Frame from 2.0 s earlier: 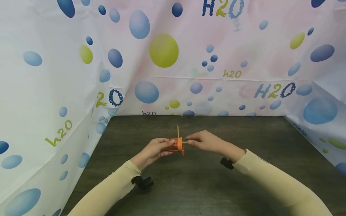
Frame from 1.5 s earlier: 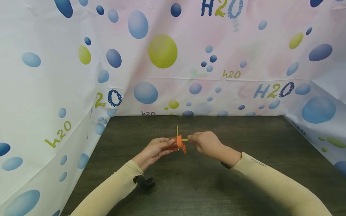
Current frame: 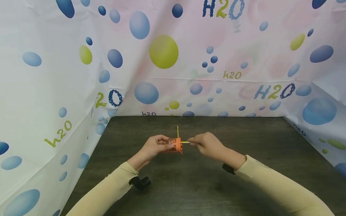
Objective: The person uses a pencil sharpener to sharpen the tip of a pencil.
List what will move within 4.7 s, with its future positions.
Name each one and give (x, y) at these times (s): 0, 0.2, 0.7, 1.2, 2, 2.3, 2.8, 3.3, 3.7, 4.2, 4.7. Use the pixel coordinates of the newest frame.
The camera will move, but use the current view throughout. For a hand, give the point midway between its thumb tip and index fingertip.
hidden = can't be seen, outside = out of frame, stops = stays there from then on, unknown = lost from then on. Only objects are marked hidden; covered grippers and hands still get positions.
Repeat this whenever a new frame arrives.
right hand: (190, 144) (190, 148) (192, 141) (190, 144) (191, 140) (190, 145) (189, 147) (191, 142) (189, 151) (188, 142) (193, 144)

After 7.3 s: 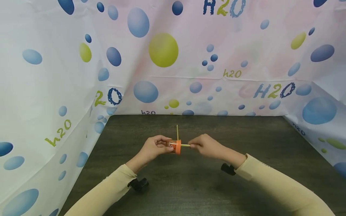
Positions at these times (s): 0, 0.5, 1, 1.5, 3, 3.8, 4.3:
orange pencil sharpener: (175, 146) (173, 142) (175, 145) (174, 144) (171, 142) (168, 140) (165, 138)
yellow striped pencil: (189, 146) (188, 138) (188, 142) (190, 146) (194, 143) (200, 142) (203, 140)
left hand: (172, 145) (170, 141) (171, 145) (170, 143) (167, 141) (163, 138) (160, 137)
right hand: (189, 149) (186, 139) (189, 143) (192, 149) (196, 147) (201, 145) (204, 144)

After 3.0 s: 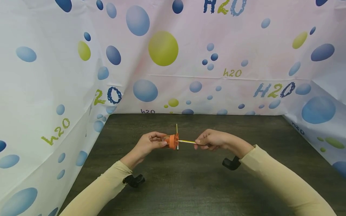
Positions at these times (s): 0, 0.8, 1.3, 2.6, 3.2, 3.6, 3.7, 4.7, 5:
orange pencil sharpener: (171, 142) (167, 139) (165, 138) (158, 136) stops
yellow striped pencil: (194, 143) (200, 141) (203, 140) (207, 139) (206, 136) (207, 130) (208, 128) (209, 121) (207, 120)
left hand: (166, 140) (162, 137) (160, 136) (153, 135) stops
right hand: (196, 146) (201, 145) (204, 144) (205, 140) (203, 138) (203, 132) (204, 130) (205, 122) (204, 120)

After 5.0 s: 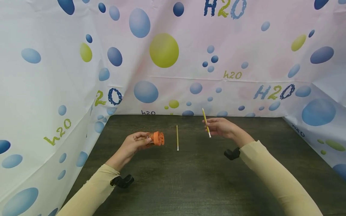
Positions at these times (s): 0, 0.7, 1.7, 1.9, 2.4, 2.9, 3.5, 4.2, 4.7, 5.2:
yellow striped pencil: (207, 123) (204, 126) (201, 130) (200, 132) (199, 135) (199, 137) stops
right hand: (204, 123) (203, 126) (200, 131) (199, 132) (199, 135) (198, 137) stops

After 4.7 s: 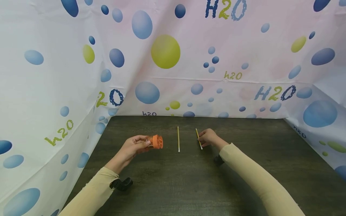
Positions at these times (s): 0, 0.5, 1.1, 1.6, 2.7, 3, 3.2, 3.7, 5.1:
right hand: (198, 139) (199, 139) (200, 136) (203, 135) (201, 141) (199, 142) (197, 142) (190, 142) (181, 136)

